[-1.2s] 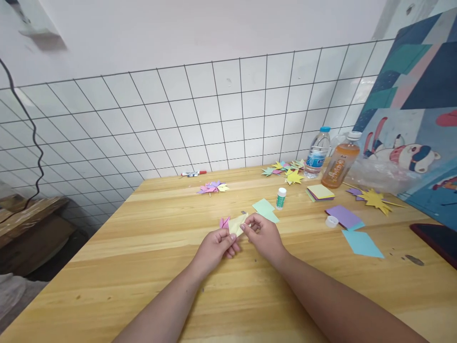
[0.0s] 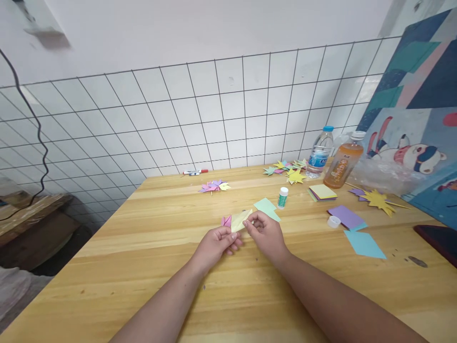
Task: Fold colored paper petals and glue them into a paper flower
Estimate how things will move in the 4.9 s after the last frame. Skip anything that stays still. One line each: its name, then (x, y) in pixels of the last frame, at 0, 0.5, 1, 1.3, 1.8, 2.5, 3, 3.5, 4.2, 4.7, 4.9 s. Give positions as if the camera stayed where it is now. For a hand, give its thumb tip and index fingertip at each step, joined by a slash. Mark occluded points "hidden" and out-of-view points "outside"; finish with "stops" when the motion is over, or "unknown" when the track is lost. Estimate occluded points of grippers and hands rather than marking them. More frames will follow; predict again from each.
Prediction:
pale yellow folded paper petal: (240, 221) (239, 221) (239, 225) (239, 223) (238, 223) (239, 222) (248, 214) (243, 230) (240, 236) stops
right hand: (246, 221)/(248, 225) (246, 220)/(248, 224) (245, 222)/(246, 226) (245, 221)/(248, 225) (244, 222)/(246, 226) (239, 225)/(247, 230) (251, 214)/(259, 222) (245, 227)/(247, 208) (242, 228)/(234, 224) stops

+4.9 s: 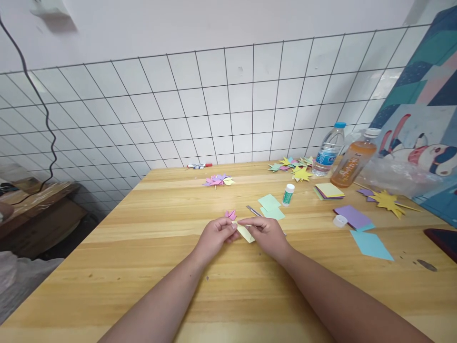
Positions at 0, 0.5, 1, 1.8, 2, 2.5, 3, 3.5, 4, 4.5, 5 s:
right hand: (248, 226)/(238, 222) (247, 225)/(239, 223) (247, 227)/(240, 225) (243, 226)/(244, 229) (244, 224)/(245, 229) (245, 219)/(244, 219) (243, 230)/(242, 225) (244, 227)/(244, 224) (248, 228)/(244, 230) stops

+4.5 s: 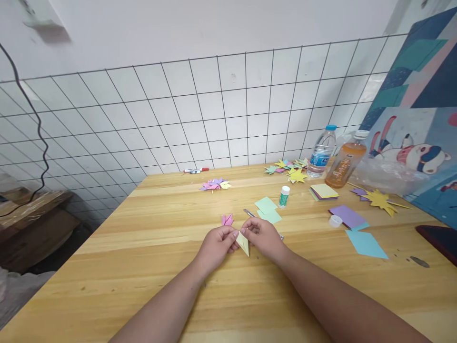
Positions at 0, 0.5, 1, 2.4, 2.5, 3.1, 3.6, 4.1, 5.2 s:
pale yellow folded paper petal: (243, 243) (243, 245) (236, 226) (241, 240) (241, 240) (241, 239) (242, 239) (240, 230) (239, 233)
left hand: (240, 232)/(241, 240) (240, 235)/(242, 235) (234, 226)/(233, 229) (240, 234)/(241, 240) (239, 232)/(241, 239) (241, 231)/(241, 240) (240, 232)/(241, 241) (240, 232)/(239, 234) (243, 239)/(239, 223)
right hand: (242, 230)/(244, 233) (241, 230)/(243, 234) (239, 233)/(242, 236) (243, 233)/(239, 236) (243, 233)/(238, 236) (241, 232)/(240, 235) (241, 231)/(244, 236) (243, 234)/(238, 219) (246, 229)/(242, 231)

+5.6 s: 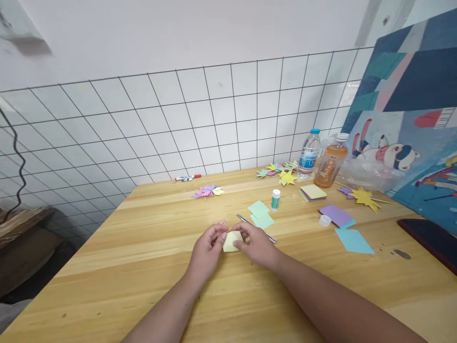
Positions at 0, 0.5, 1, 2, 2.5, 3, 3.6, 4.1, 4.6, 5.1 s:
left hand: (228, 234)/(229, 231) (234, 240)/(232, 230) (229, 240)/(229, 242) (232, 238)/(229, 242) (230, 236)/(228, 237) (235, 241)/(231, 238) (235, 240)/(233, 244) (233, 237)/(231, 241) (235, 243)/(233, 247) (232, 242)/(230, 247)
right hand: (236, 243)/(232, 234) (236, 237)/(235, 237) (239, 236)/(237, 234) (239, 226)/(234, 229) (233, 238)/(235, 243) (236, 235)/(237, 237) (239, 240)/(234, 240) (241, 234)/(236, 233) (235, 239)/(236, 242) (235, 234)/(238, 237)

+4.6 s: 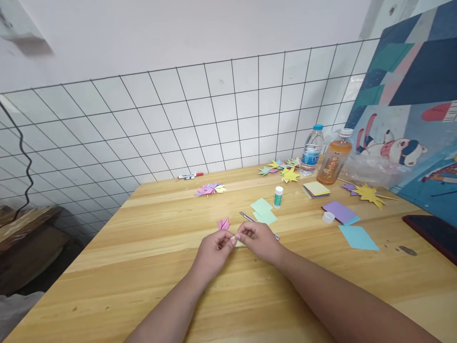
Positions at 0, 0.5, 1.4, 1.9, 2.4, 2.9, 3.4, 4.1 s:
pale yellow folded paper petal: (239, 243) (236, 234) (232, 230) (231, 227) (233, 225) (235, 227) (236, 228) (237, 236)
right hand: (238, 235)/(238, 238) (237, 230)/(241, 233) (245, 221)/(238, 217) (237, 238)/(231, 235) (234, 235)/(238, 232) (237, 232)/(244, 221) (238, 233)/(242, 220) (240, 226)/(244, 230)

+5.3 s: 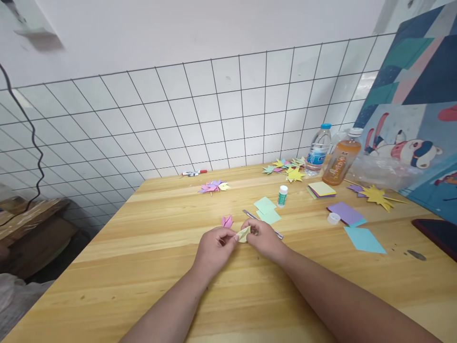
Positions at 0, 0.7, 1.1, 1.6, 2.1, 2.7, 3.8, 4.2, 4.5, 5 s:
pale yellow folded paper petal: (243, 234) (233, 225) (233, 226) (233, 225) (233, 227) (234, 227) (235, 227) (237, 229) (237, 231) (232, 226)
left hand: (237, 237)/(239, 240) (235, 229)/(232, 231) (237, 231)/(234, 232) (242, 235)/(239, 230) (242, 237)/(240, 235) (243, 235)/(240, 239) (244, 235)/(243, 231) (245, 236)/(243, 236) (243, 236)/(242, 237) (240, 232)/(239, 233)
right hand: (247, 237)/(243, 236) (247, 232)/(239, 232) (245, 234)/(238, 233) (244, 232)/(240, 233) (242, 232)/(239, 229) (241, 234)/(241, 233) (241, 228)/(239, 229) (241, 230)/(243, 230) (239, 232)/(243, 232) (241, 236)/(239, 230)

